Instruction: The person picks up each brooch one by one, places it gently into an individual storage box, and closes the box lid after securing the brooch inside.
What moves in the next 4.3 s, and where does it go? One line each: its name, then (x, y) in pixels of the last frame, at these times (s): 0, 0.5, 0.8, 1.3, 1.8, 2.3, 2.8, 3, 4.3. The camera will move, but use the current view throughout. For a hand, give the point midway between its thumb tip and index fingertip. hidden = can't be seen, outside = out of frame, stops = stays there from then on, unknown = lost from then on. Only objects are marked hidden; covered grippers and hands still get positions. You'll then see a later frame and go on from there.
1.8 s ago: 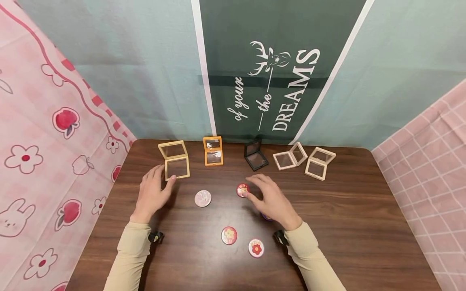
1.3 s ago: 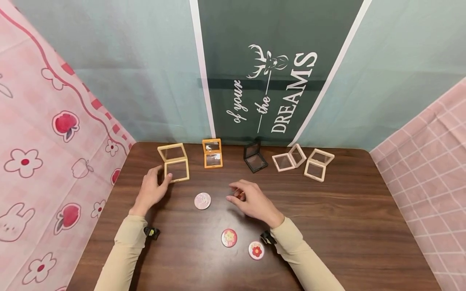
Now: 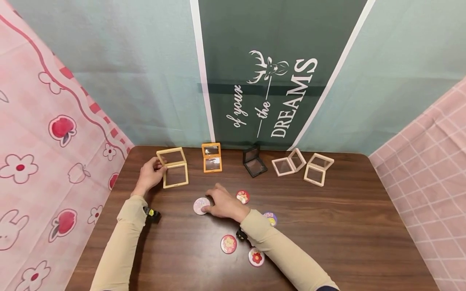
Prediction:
pale yellow hinged display box: (173, 167) (173, 167) (173, 168) (174, 167) (174, 172) (174, 177) (174, 183) (173, 185) (179, 199)
left hand: (167, 164) (168, 164) (167, 165) (167, 167) (167, 171) (167, 176) (166, 181) (165, 183) (172, 198)

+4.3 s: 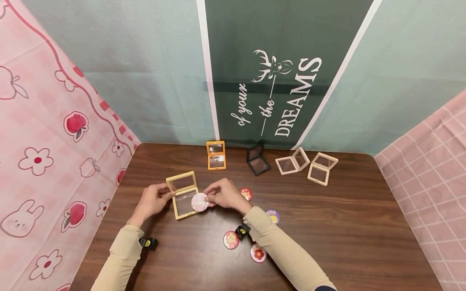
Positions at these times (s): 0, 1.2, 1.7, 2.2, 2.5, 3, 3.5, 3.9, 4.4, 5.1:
pale yellow hinged display box: (184, 195) (193, 201) (193, 201) (193, 202) (193, 202) (193, 202) (193, 201) (193, 202) (194, 204) (195, 208)
left hand: (177, 194) (185, 199) (185, 198) (185, 200) (185, 200) (184, 196) (181, 189) (181, 190) (183, 195) (186, 203)
right hand: (207, 199) (203, 203) (204, 207) (205, 206) (206, 205) (208, 210) stops

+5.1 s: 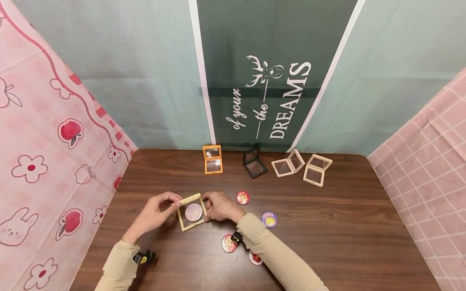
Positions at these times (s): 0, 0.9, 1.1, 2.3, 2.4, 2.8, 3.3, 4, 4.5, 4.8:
left hand: (183, 207) (189, 223) stops

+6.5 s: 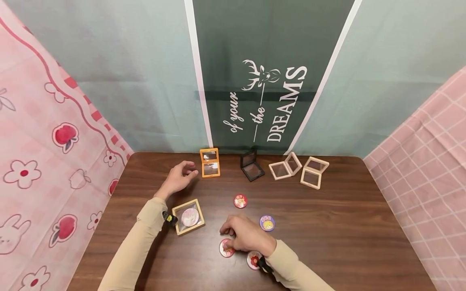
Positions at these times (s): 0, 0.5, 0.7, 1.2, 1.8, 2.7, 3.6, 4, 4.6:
orange hinged display box: (210, 162) (210, 162) (210, 162) (210, 163) (210, 165) (211, 173) (211, 187) (211, 193) (211, 196)
red round brooch with yellow star: (227, 248) (227, 248) (227, 248) (228, 248) (229, 247) (227, 245) (225, 234) (222, 227) (218, 217)
left hand: (198, 169) (202, 164) (205, 163) (208, 163) (207, 165) (206, 174) (207, 188) (207, 193) (207, 198)
right hand: (226, 244) (230, 248) (230, 248) (232, 250) (234, 247) (234, 242) (230, 232) (228, 224) (224, 213)

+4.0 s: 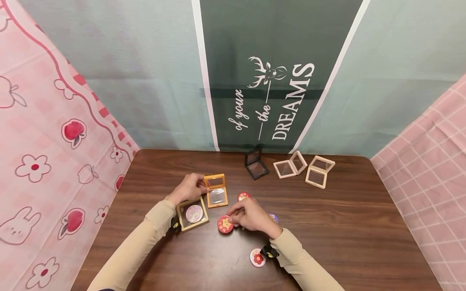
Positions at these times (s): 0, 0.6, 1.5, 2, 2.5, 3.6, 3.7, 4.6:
red round brooch with yellow star: (226, 225) (222, 214) (220, 201) stops
right hand: (232, 222) (229, 211) (227, 198) (226, 196) (225, 196) (228, 198) (228, 199) (227, 204)

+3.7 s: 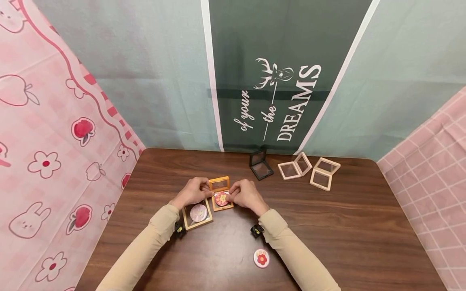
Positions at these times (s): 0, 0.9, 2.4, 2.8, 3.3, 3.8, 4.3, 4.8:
left hand: (215, 195) (217, 186) (216, 190) (219, 197) (222, 205) (222, 210) (221, 208) (221, 199)

